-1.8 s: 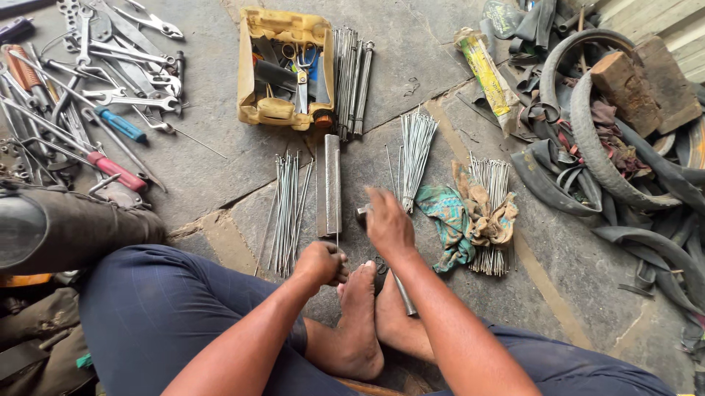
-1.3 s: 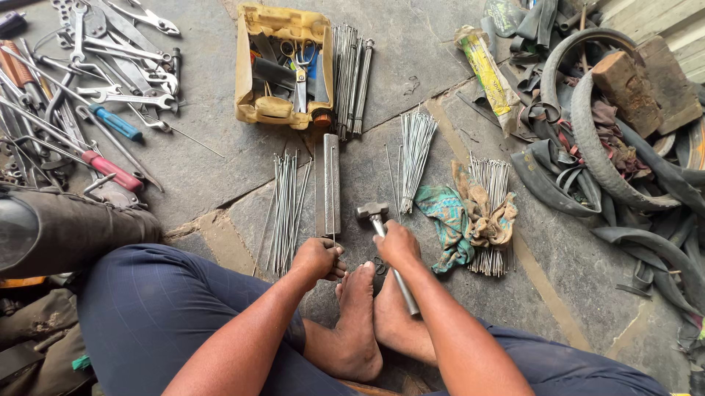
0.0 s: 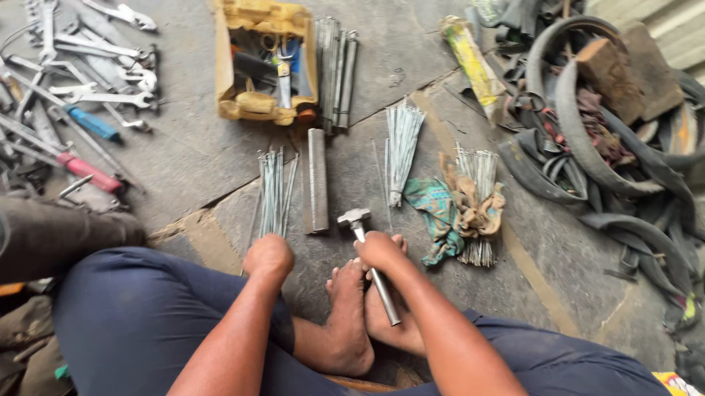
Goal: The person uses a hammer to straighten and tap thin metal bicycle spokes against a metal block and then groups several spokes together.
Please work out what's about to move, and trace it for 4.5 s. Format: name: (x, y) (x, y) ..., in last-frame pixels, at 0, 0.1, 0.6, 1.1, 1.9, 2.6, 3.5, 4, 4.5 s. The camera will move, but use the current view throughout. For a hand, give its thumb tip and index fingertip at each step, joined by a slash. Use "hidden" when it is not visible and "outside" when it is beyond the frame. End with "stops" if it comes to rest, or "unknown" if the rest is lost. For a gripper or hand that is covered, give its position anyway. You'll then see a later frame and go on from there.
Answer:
small steel hammer: (372, 264) (372, 263) (367, 266) (367, 266) (367, 266) (367, 266) (337, 189) (333, 178) (332, 170)
thin metal bicycle spoke: (380, 179) (380, 179) (380, 179) (367, 180) (331, 231) (308, 188) (298, 185) stops
left hand: (278, 252)/(277, 251) (272, 248)/(272, 248) (284, 228)/(269, 224) (294, 219)/(285, 224) (319, 215)/(311, 219) (326, 243)/(324, 244) (323, 242)/(324, 252) stops
right hand: (354, 242)/(364, 253) (363, 247)/(372, 248) (387, 217)/(394, 218) (376, 214)/(378, 216) (384, 206)/(378, 204) (351, 216)/(369, 202) (334, 191)/(337, 170) (333, 180)/(337, 157) (333, 173)/(335, 148)

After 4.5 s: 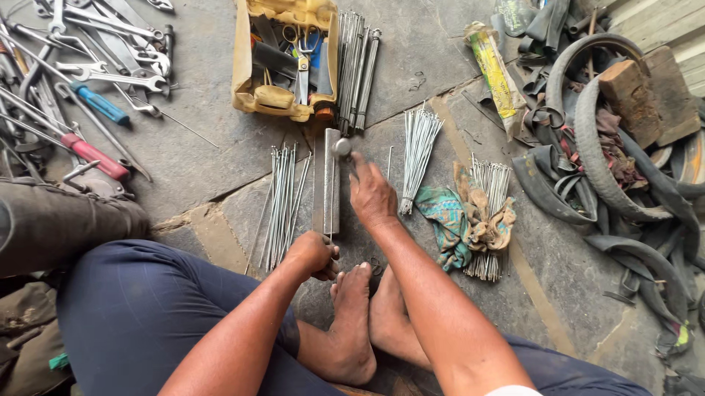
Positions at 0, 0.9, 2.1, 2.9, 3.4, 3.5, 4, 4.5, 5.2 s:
small steel hammer: (355, 176) (353, 202) (355, 184) (385, 273) (387, 279) (387, 279) (387, 279) (389, 260) (350, 183)
thin metal bicycle spoke: (333, 192) (333, 197) (332, 188) (337, 195) (350, 223) (359, 219) (335, 197) (331, 193) (330, 191)
left hand: (335, 247)/(336, 258) (336, 248)/(337, 257) (337, 243)/(338, 251) (343, 243)/(343, 248) (344, 220)/(346, 215) (338, 220)/(344, 232) (335, 250)/(336, 254) stops
right hand: (353, 178)/(358, 153) (352, 205)/(356, 181) (355, 188)/(359, 167) (369, 237)/(375, 235) (362, 210)/(358, 198) (366, 210)/(364, 197) (365, 218)/(376, 196) (366, 230)/(372, 233) (344, 184)/(351, 169)

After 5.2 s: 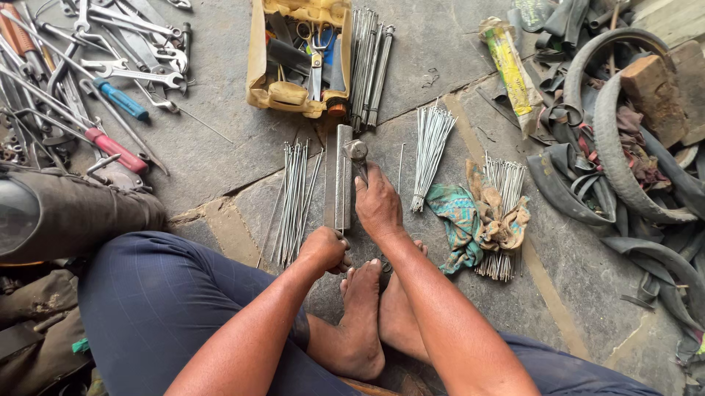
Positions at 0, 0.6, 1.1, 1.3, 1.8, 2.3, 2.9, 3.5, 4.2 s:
small steel hammer: (365, 178) (365, 189) (386, 217) (387, 214) (377, 208) (374, 210) (369, 194) (365, 183) (365, 195)
right hand: (359, 180)/(366, 165) (360, 187)/(365, 180) (376, 215)/(384, 212) (377, 212)/(385, 205) (370, 207)/(376, 195) (367, 210)/(372, 196) (362, 192)/(366, 177) (360, 185)/(364, 175) (363, 197)/(369, 184)

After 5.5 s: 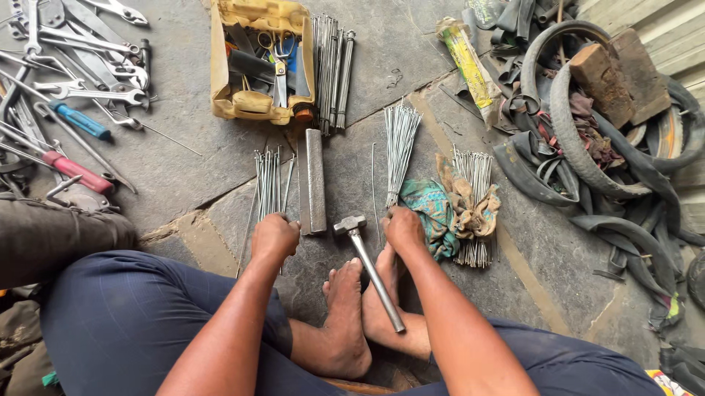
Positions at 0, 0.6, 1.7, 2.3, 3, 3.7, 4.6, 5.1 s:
small steel hammer: (371, 273) (371, 273) (382, 262) (337, 187) (340, 174) (337, 190) (344, 221) (347, 231)
thin metal bicycle spoke: (373, 189) (354, 169) (319, 182) stops
left hand: (296, 225)/(288, 229) (333, 225)/(335, 230) (327, 235)/(328, 246) stops
right hand: (382, 218)/(389, 217) (355, 206)/(358, 208) (360, 232)/(367, 236) (332, 189)/(339, 180) (336, 174)/(342, 175) (333, 190)/(341, 186) (340, 225)/(349, 212) (342, 232)/(349, 223)

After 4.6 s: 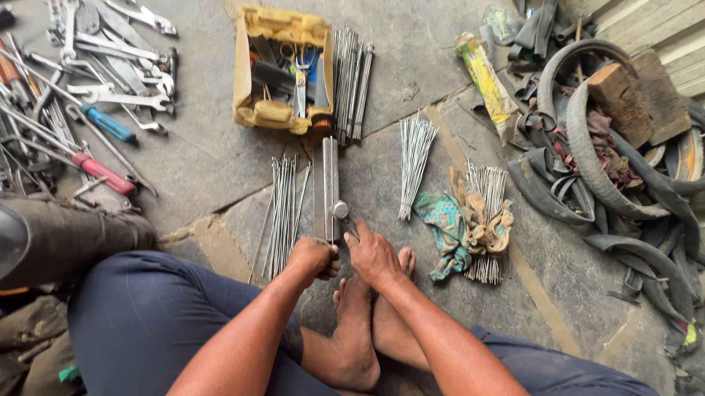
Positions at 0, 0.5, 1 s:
small steel hammer: (352, 232) (355, 241) (380, 253)
right hand: (348, 236)/(357, 223) (350, 243)/(357, 234) (365, 232)/(372, 237)

